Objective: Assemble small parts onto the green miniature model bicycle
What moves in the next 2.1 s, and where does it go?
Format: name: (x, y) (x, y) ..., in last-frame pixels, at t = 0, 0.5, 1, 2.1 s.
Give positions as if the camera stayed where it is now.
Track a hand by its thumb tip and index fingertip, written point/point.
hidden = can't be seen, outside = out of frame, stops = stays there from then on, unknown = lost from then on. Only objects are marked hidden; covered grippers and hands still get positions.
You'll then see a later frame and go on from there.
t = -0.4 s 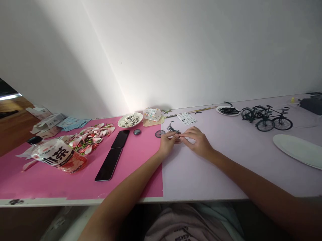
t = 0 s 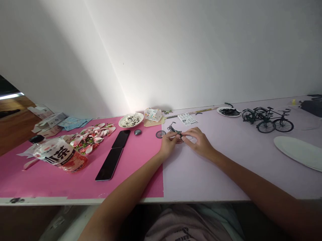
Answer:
right hand: (183, 138)/(180, 135) (180, 145)/(179, 134) (190, 131)/(189, 132) (187, 133)/(185, 133)

